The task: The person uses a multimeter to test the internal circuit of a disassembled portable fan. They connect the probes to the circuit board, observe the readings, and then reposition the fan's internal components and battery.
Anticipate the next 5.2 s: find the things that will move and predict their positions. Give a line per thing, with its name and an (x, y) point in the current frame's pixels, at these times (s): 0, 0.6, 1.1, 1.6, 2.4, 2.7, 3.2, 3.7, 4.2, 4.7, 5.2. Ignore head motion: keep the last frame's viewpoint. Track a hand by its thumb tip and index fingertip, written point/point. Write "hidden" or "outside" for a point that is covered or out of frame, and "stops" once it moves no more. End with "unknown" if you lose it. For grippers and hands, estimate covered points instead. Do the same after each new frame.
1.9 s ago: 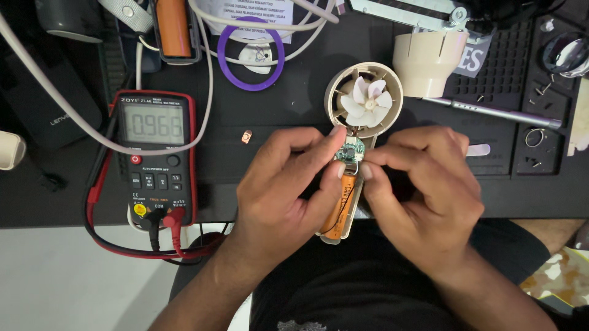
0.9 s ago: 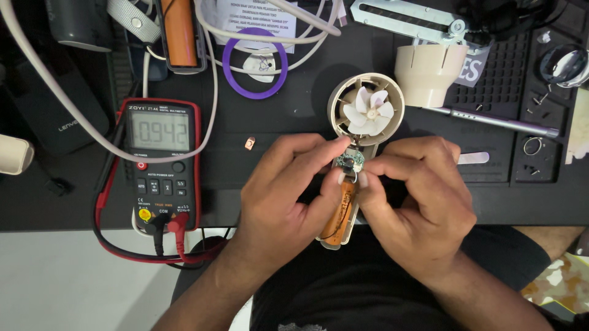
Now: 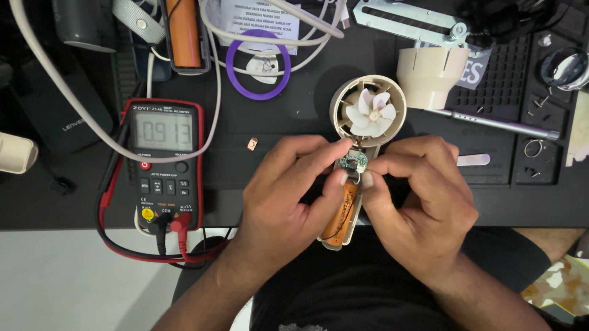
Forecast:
small green circuit board: (352, 163) (353, 163) (353, 163) (354, 163) (356, 163) (354, 164) (362, 168) stops
left hand: (344, 173)/(345, 141) (341, 174)/(344, 141) (339, 175)/(344, 141) (341, 176)/(347, 141) (344, 176)/(350, 142) (343, 175)/(349, 141) (337, 177)/(355, 149) (340, 177)/(354, 147) (340, 177)/(355, 150) stops
right hand: (366, 171)/(376, 165) (441, 167)/(441, 160) (418, 166)/(421, 160) (384, 174)/(392, 162) (368, 171)/(387, 159) (398, 170)/(400, 158) (374, 175)/(387, 163) stops

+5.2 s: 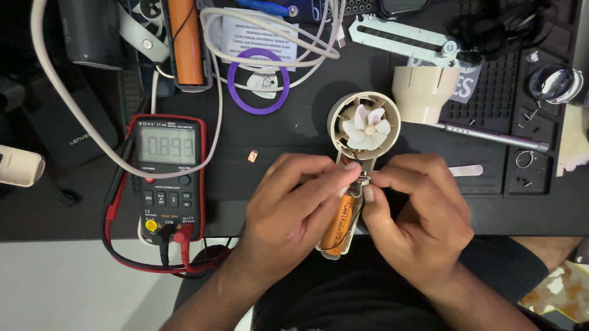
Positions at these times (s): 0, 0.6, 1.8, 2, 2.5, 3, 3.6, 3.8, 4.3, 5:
right hand: (367, 184)/(380, 174) (373, 182)/(380, 168) (372, 184)/(382, 168) (370, 185)/(376, 169) (372, 184)/(381, 167) (373, 185)/(376, 164) (369, 186)/(383, 172) (366, 185)/(383, 173) (366, 182)/(382, 175) (360, 197)/(374, 187)

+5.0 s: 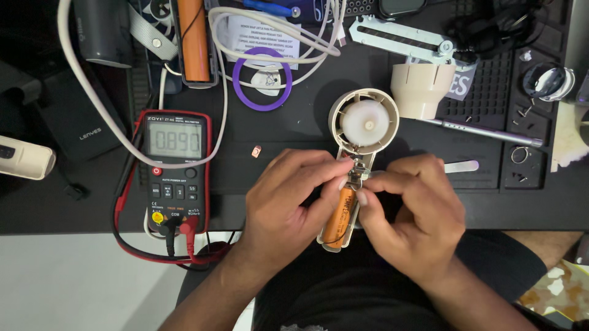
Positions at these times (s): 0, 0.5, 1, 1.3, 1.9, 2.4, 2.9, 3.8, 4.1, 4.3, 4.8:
left hand: (344, 180)/(344, 159) (343, 180)/(344, 159) (342, 178)/(345, 161) (341, 176)/(346, 159) (341, 176)/(346, 162) (334, 176)/(343, 163) (333, 180)/(336, 161) (333, 187)/(332, 160) (337, 190)/(332, 156) (337, 192)/(333, 159) (327, 181)/(325, 153)
right hand: (360, 190)/(374, 180) (373, 186)/(379, 175) (380, 184)/(383, 166) (379, 184)/(383, 168) (376, 184)/(381, 171) (372, 185)/(379, 173) (372, 180)/(380, 170) (373, 185)/(385, 172) (374, 187)/(386, 174) (371, 187)/(385, 175) (378, 194)/(387, 181)

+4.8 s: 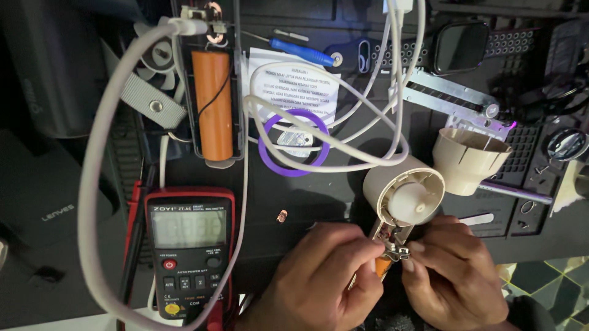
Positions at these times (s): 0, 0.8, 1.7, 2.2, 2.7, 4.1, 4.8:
opened beige handheld fan: (395, 230) (393, 232) (400, 238) (402, 240) stops
small green circuit board: (397, 249) (396, 252) (405, 254) (407, 261) stops
left hand: (367, 259)/(374, 242) (391, 270)/(381, 250) (383, 254)/(380, 245) (385, 254)/(377, 247) (386, 255)/(378, 247) stops
right hand: (406, 253)/(420, 247) (406, 254)/(420, 249) (428, 255)/(432, 250) (421, 262)/(429, 258) (421, 260)/(430, 259) (419, 259)/(430, 257) (411, 260)/(420, 261)

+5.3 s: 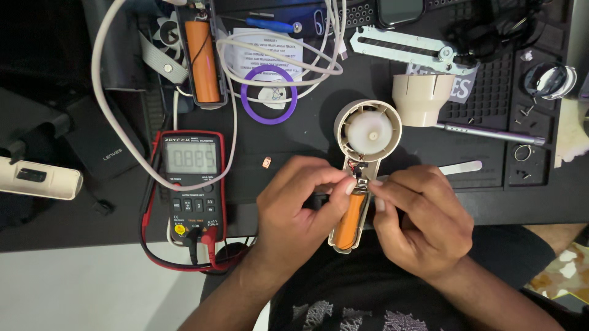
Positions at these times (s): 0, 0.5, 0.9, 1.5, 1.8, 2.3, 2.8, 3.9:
opened beige handheld fan: (362, 170) (362, 170) (363, 172) (361, 172) (362, 173) (358, 173) (366, 172) (371, 178)
left hand: (350, 183)/(341, 174) (348, 184)/(341, 174) (346, 184)/(341, 175) (342, 189)/(335, 171) (356, 217)/(331, 189) (361, 217)/(342, 203) (366, 225)/(348, 196) (367, 227)/(349, 199)
right hand: (379, 191)/(380, 183) (387, 189)/(389, 180) (389, 189)/(391, 181) (394, 191)/(395, 180) (395, 209)/(397, 189) (378, 223)/(375, 190) (386, 223)/(390, 186) (392, 201)/(397, 194)

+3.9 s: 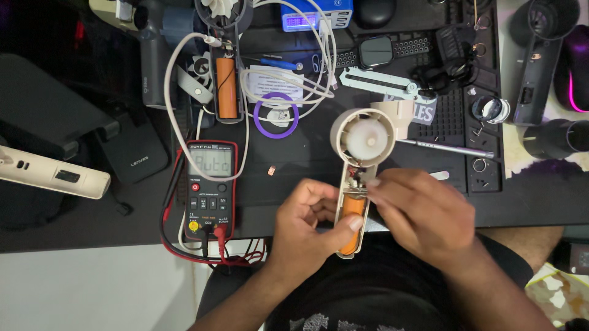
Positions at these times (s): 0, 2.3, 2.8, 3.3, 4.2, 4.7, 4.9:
opened beige handheld fan: (358, 177) (338, 173) (338, 171) (339, 171) (352, 173) stops
small green circuit board: (355, 188) (339, 180) (339, 179) (340, 179) (350, 181) stops
left hand: (357, 222)/(341, 199) (340, 207)/(326, 184) (339, 206)/(327, 182) (340, 205)/(328, 181) (352, 209)/(337, 181) stops

